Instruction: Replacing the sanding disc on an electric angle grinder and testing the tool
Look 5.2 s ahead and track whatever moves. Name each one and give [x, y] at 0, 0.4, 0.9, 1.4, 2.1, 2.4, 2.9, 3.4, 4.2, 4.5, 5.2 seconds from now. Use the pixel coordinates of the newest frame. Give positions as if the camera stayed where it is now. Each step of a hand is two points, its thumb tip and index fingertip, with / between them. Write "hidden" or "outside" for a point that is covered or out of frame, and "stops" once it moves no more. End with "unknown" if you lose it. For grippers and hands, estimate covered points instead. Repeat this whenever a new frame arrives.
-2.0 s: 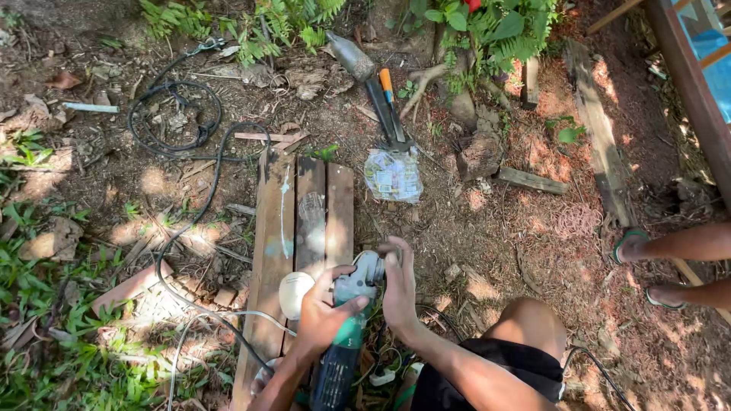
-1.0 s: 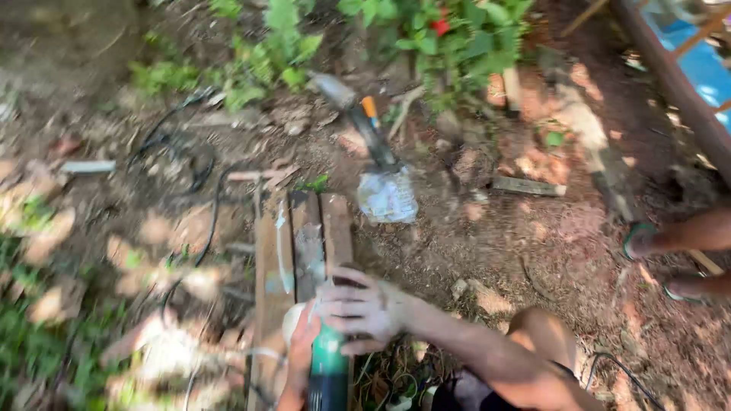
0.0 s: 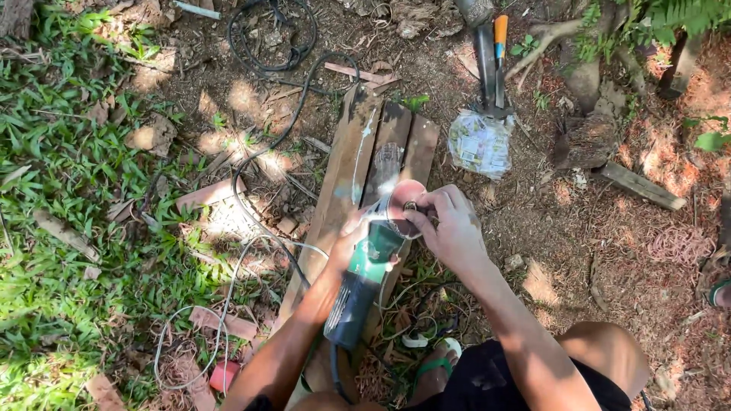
green angle grinder: [369, 263] [363, 258] [355, 259] [349, 262] [346, 266] [345, 271] [342, 271] [340, 271] [334, 272] [334, 273] [329, 277]
worn sanding disc with torn centre hole: [408, 207] [402, 207] [392, 208] [383, 208] [382, 214] [381, 218] [379, 221] [379, 221] [369, 219] [405, 211] [440, 158]
grey ribbed backing disc: hidden hidden hidden hidden hidden hidden hidden hidden [379, 221] [385, 228] [399, 207]
left hand: [372, 222]/[380, 210] [352, 224]/[379, 226] [344, 211]/[376, 233] [347, 222]/[357, 213] [341, 221]/[361, 214] [341, 227]/[351, 217] [337, 230]/[350, 217] [336, 232]/[351, 218] [328, 235]/[339, 223] [327, 234]/[337, 223] [313, 235]/[345, 238]
right hand: [406, 216]/[424, 206] [404, 212]/[415, 201] [402, 210]/[398, 203] [398, 205]/[393, 194] [396, 216]/[387, 208] [391, 220]/[390, 199] [388, 224]/[384, 208] [379, 228]/[382, 211] [369, 242]/[370, 227] [434, 218]/[425, 222] [361, 261]/[356, 269]

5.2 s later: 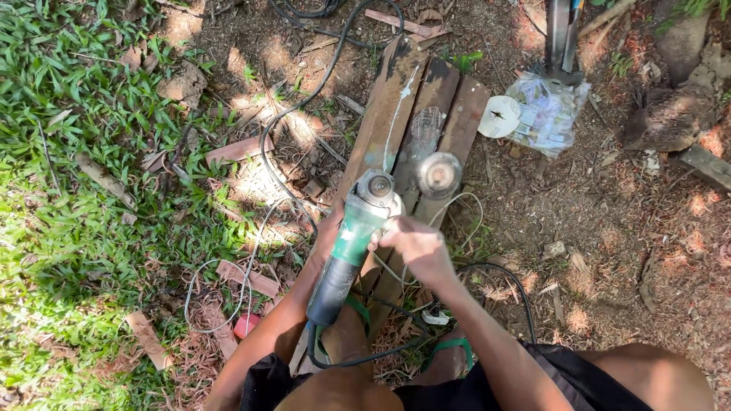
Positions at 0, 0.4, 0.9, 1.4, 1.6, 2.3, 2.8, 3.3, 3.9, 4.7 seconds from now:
green angle grinder: [352, 243] [328, 227] [340, 257] [394, 249] [394, 245] [390, 238] [388, 237] [387, 234] [385, 239] [386, 240]
grey ribbed backing disc: [439, 175] [439, 175] [439, 175] [439, 175] [439, 175] [439, 175] [439, 175] [453, 169] [393, 192] [393, 193]
new red sanding disc with white back: [402, 237] [402, 237] [380, 215] [471, 177] [486, 181] [482, 194] [465, 219] [495, 222] [423, 232] [420, 239]
left hand: [339, 197]/[373, 203] [292, 185]/[323, 164] [352, 228]/[320, 214] [437, 228]/[408, 199] [422, 219]/[394, 197] [399, 201]/[395, 197] [393, 195]/[397, 187] [382, 193]/[378, 172] [384, 190]/[378, 187] [386, 185]/[382, 182]
right hand: [386, 232]/[380, 239] [319, 288]/[345, 269] [395, 216]/[405, 203] [488, 180]/[488, 187] [500, 186]/[497, 194] [496, 183]/[486, 194] [468, 189]/[463, 195] [484, 180]/[479, 179] [421, 202]/[420, 205] [415, 210]/[415, 217]

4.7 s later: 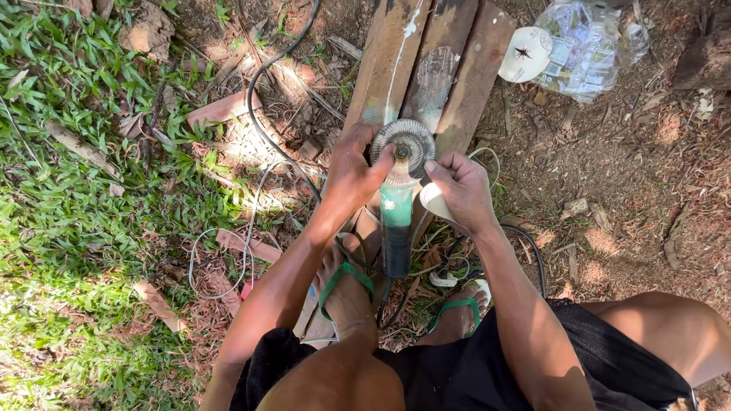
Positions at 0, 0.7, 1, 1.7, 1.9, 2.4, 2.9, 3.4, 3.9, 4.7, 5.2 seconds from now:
green angle grinder: [396, 207] [396, 204] [396, 206] [395, 207] [396, 206] [395, 207] [397, 207] [391, 245] stops
new red sanding disc with white back: [436, 200] [475, 178] [438, 186] [436, 190] [435, 191] [434, 192] [455, 183] [490, 152] [391, 197] [390, 213] [402, 199]
left hand: [395, 142]/[390, 137] [396, 154]/[391, 127] [395, 155]/[391, 123] [393, 150]/[398, 117] [392, 152]/[402, 115] [391, 156]/[399, 119] [393, 156]/[401, 113] [360, 133]/[354, 118] [387, 182]/[384, 187] [377, 222]/[376, 207] [395, 206]/[392, 185]
right hand: [430, 166]/[431, 173] [477, 141]/[470, 148] [432, 162]/[435, 158] [429, 163]/[432, 166] [427, 164]/[428, 169] [428, 164]/[431, 172] [458, 154]/[451, 161] [504, 149]/[514, 140] [434, 199]/[433, 158] [392, 220]/[415, 227] [404, 204]/[419, 203]

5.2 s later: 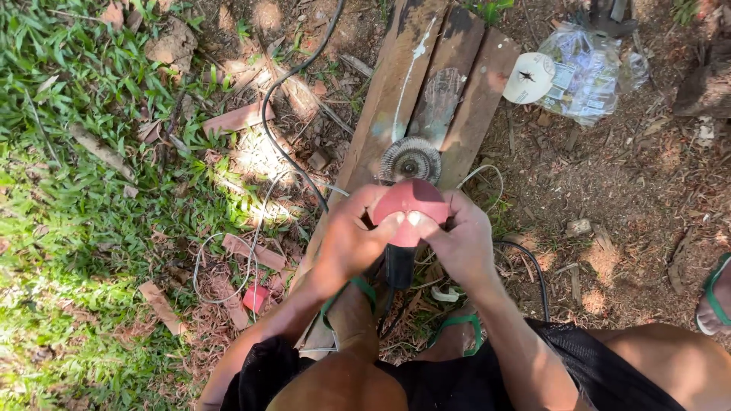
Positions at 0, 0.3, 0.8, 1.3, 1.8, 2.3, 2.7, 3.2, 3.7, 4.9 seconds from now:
new red sanding disc with white back: [409, 211] [404, 216] [402, 220] [400, 222] [402, 216] [400, 214] [403, 215] [409, 215] [409, 214] [413, 170]
left hand: [402, 218]/[400, 198] [396, 213]/[398, 197] [399, 223]/[398, 217] [394, 219]/[396, 205] [396, 213]/[402, 201] [395, 217]/[394, 201] [393, 217]/[383, 203] [398, 222]/[391, 211] [399, 223]/[391, 212] [400, 176]/[389, 157]
right hand: [411, 216]/[426, 216] [404, 219]/[424, 210] [407, 218]/[412, 209] [413, 220]/[412, 215] [405, 220]/[410, 200] [406, 221]/[414, 210] [408, 220]/[413, 212] [408, 219]/[416, 197] [407, 217]/[410, 201] [425, 177]/[443, 161]

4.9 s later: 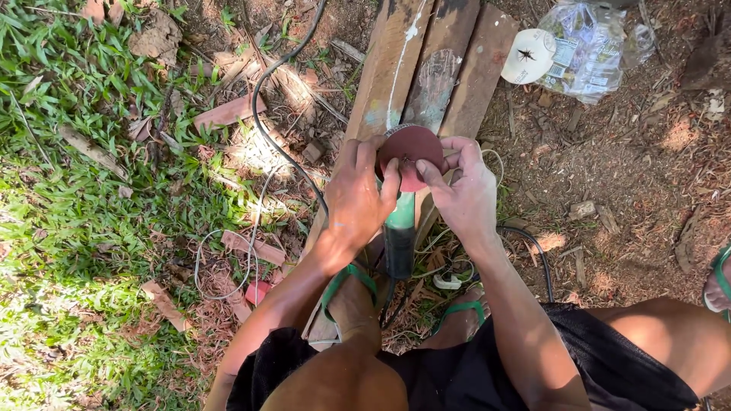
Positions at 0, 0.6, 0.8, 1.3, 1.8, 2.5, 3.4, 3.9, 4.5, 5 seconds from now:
left hand: [397, 164]/[384, 144] [393, 160]/[387, 135] [394, 156]/[390, 131] [399, 162]/[392, 122] [398, 160]/[394, 120] [398, 155]/[393, 116] [398, 157]/[396, 118] [398, 162]/[400, 127] [402, 159]/[405, 131] [403, 164]/[407, 137]
right hand: [422, 164]/[440, 146] [421, 161]/[440, 142] [418, 163]/[438, 144] [417, 162]/[437, 148] [414, 164]/[430, 150] [413, 155]/[422, 140] [415, 153]/[421, 144] [414, 154]/[420, 146] [406, 166]/[417, 151] [414, 168]/[419, 154]

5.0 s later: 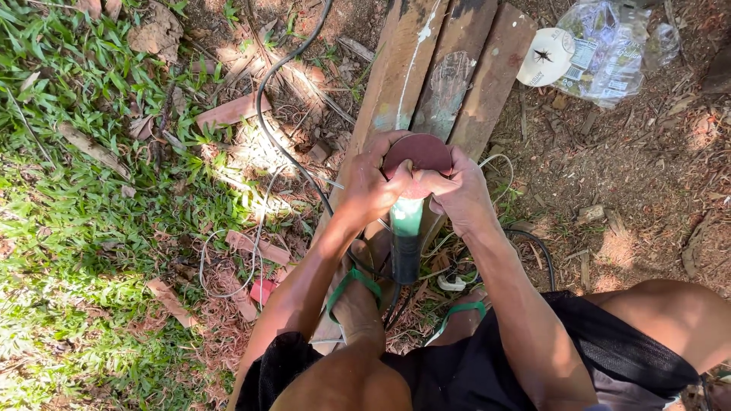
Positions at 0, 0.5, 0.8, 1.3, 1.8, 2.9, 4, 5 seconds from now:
left hand: [409, 171]/[413, 143] [407, 167]/[410, 140] [407, 165]/[412, 135] [406, 164]/[411, 136] [407, 165]/[412, 139] [415, 170]/[421, 137] [414, 158]/[419, 127] [404, 159]/[391, 145]
right hand: [420, 176]/[425, 160] [418, 179]/[421, 160] [431, 158]/[440, 134] [423, 165]/[436, 140] [420, 166]/[440, 143] [421, 166]/[422, 159] [416, 172]/[420, 160] [420, 153]/[432, 149]

